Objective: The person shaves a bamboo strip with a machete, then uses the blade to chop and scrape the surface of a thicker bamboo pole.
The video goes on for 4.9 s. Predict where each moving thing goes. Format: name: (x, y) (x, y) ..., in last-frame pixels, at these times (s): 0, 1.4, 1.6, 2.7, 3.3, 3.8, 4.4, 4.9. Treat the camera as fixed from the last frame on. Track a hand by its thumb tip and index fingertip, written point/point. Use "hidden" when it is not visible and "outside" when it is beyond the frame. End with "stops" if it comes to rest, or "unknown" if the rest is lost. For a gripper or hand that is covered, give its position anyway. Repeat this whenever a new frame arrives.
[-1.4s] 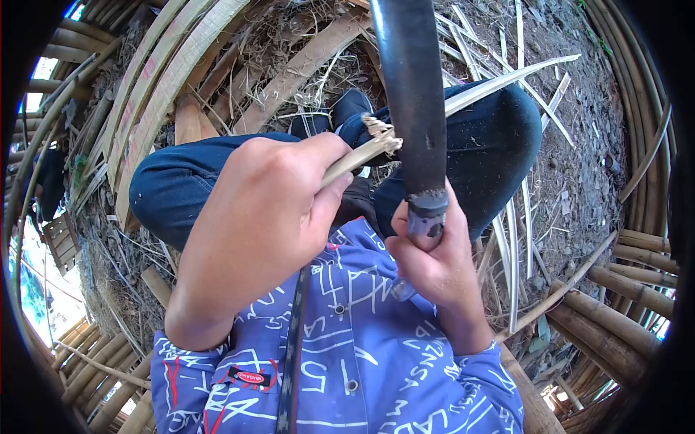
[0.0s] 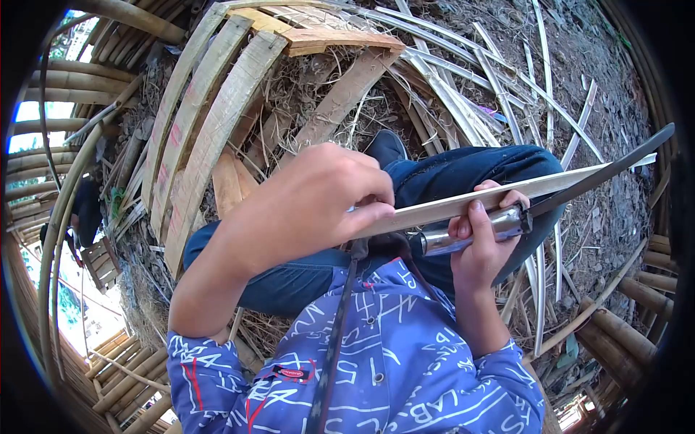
machete with dark blade and metal handle: (570, 193) (568, 159) (568, 166) (533, 171) (512, 173) (539, 177) (537, 178) (519, 173)
left hand: (388, 215)/(381, 203) (362, 252)/(355, 226) (346, 240)/(344, 221) (339, 256)/(341, 239) (338, 261)/(338, 243) (339, 262)/(341, 244) (341, 259)/(341, 242) (331, 261)/(329, 246)
right hand: (474, 199)/(506, 198) (488, 211)/(511, 192) (490, 240)/(514, 218) (493, 248)/(514, 228) (482, 256)/(499, 236) (494, 257)/(511, 235) (487, 258)/(504, 235) (484, 254)/(499, 231)

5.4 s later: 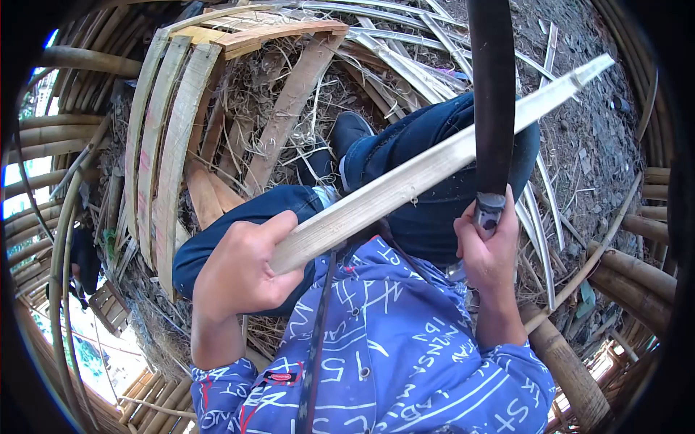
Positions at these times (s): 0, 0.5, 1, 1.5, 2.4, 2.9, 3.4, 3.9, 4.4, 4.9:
machete with dark blade and metal handle: (494, 119) (501, 134) (512, 142) (524, 153) (493, 161) (455, 168) (412, 181) (481, 174) (408, 198) (372, 190)
long pale bamboo strip: (451, 155) (467, 184) (463, 194) (468, 192) (449, 195) (425, 210) (447, 199) (435, 205) (439, 198) (449, 182)
left hand: (299, 261)/(283, 245) (333, 242)/(309, 228) (324, 249)/(308, 241) (313, 255)/(303, 255) (310, 252)/(296, 252) (319, 265)/(309, 260) (337, 264)/(330, 262) (339, 266)/(332, 262) (342, 262)/(340, 254) (308, 278)/(301, 271)
right hand: (460, 215)/(471, 190) (463, 210)/(475, 197) (470, 219)/(485, 204) (484, 219)/(500, 207) (453, 233)/(470, 213) (422, 246)/(438, 223) (405, 253)/(419, 232) (445, 246)/(469, 212) (408, 263)/(419, 233) (402, 272)/(406, 241)

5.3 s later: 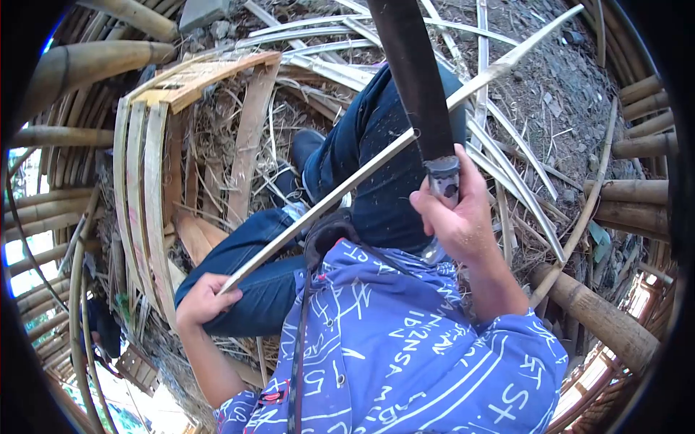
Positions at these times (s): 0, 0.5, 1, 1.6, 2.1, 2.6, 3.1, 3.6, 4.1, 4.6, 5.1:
machete with dark blade and metal handle: (420, 92) (482, 84) (449, 100) (316, 159) (345, 117) (365, 86) outside (395, 5) (407, 11) (429, 5) hidden
long pale bamboo strip: (391, 150) (411, 145) (409, 150) (415, 156) (362, 176) (282, 186) (274, 141) (348, 70) (364, 70) (375, 44) outside
left hand: (241, 293)/(236, 297) (257, 284)/(247, 291) (271, 288)/(260, 294) (292, 286)/(285, 290) (246, 269)/(230, 270) (197, 263)/(162, 244) (165, 185)/(137, 156) (217, 67)/(238, 69) (240, 59)/(218, 61) (173, 143)/(161, 149) (270, 178)/(247, 138)
right hand: (416, 193)/(424, 162) (489, 161)/(499, 132) (456, 180)/(467, 150) (373, 233)/(373, 203) (382, 209)/(384, 185) (384, 196)/(394, 177) (422, 108)/(429, 82) (416, 96)/(426, 81) (420, 92)/(429, 77) (432, 80)/(441, 71) outside

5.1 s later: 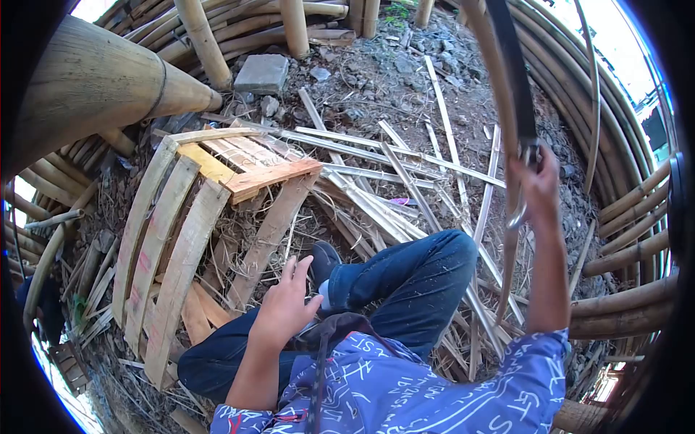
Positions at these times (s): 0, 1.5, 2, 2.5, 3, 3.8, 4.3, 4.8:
machete with dark blade and metal handle: (521, 92) (616, 190) (564, 191) (472, 227) (426, 198) (433, 254) (441, 228) (453, 222)
long pale bamboo strip: (510, 141) (520, 187) (486, 205) (411, 247) (342, 262) (390, 305) stops
left hand: (319, 297)/(305, 257) (446, 361)/(463, 343) (447, 307)/(458, 273) (301, 317)/(274, 297) (272, 374)/(271, 378) (302, 375)/(293, 377) (300, 373)/(295, 377) (295, 371)/(292, 377)
right hand: (513, 155)/(518, 147) (628, 193)/(626, 179) (587, 193)/(581, 178) (492, 202)/(479, 201) (376, 232)/(380, 211) (487, 285)/(487, 278) (487, 260)/(488, 258) (498, 247)/(500, 244)

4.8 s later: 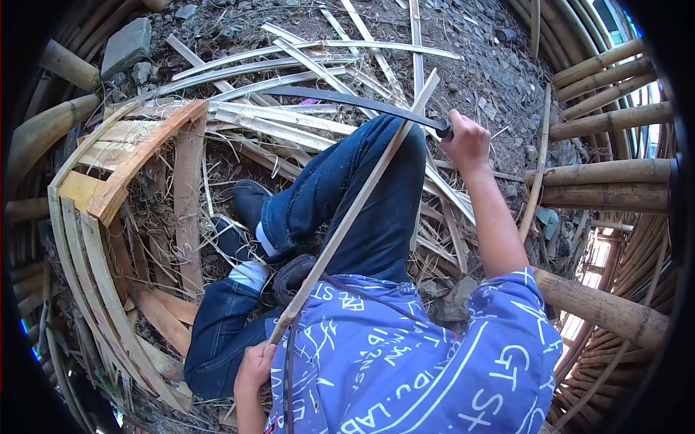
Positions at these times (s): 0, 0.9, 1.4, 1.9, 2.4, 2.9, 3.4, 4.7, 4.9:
machete with dark blade and metal handle: (380, 106) (455, 80) (374, 108) (384, 121) (435, 94) (449, 80) (384, 117) (446, 69) (442, 68)
long pale bamboo strip: (342, 230) (328, 223) (350, 246) (338, 254) (345, 253) (347, 254) (342, 254) (353, 254) (351, 255)
left hand: (272, 345)/(274, 350) (268, 342)/(261, 351) (285, 343)/(265, 334) (290, 323)/(266, 323) (293, 329)/(271, 331) (291, 335)/(269, 341) stops
right hand: (451, 125)/(452, 120) (460, 136)/(466, 141) (437, 149)/(446, 148) (440, 169)/(442, 167) (462, 134)/(465, 133) (463, 126)/(463, 127) (433, 155)/(438, 155) (456, 103)/(460, 103) (454, 105)/(460, 103)

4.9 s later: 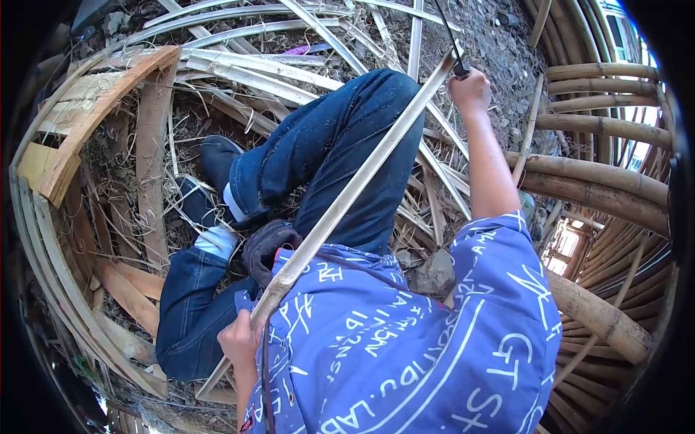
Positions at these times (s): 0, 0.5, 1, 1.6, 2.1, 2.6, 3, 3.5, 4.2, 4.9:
machete with dark blade and metal handle: (448, 35) (407, 103) (346, 115) (335, 121) (353, 100) (348, 86) (433, 32) (364, 75) (354, 76) (407, 65)
long pale bamboo strip: (329, 221) (306, 202) (339, 202) (350, 198) (348, 169) (354, 167) (356, 163) (367, 186) (341, 167) (336, 172)
left hand: (267, 311)/(245, 320) (268, 290)/(247, 296) (290, 248)/(270, 264) (304, 246)/(290, 261) (321, 237)/(290, 243) (324, 237)/(296, 244) (320, 250)/(289, 259) (331, 247)/(299, 255) (314, 236)/(282, 250) (308, 252)/(278, 257)
right hand: (455, 74)/(460, 73) (426, 147)/(429, 144) (416, 165)/(420, 161) (409, 162)/(416, 159) (425, 153)/(432, 147) (430, 140)/(436, 137) (452, 96)/(462, 98) (429, 156)/(440, 158) (426, 157)/(429, 156) (444, 134)/(449, 136)

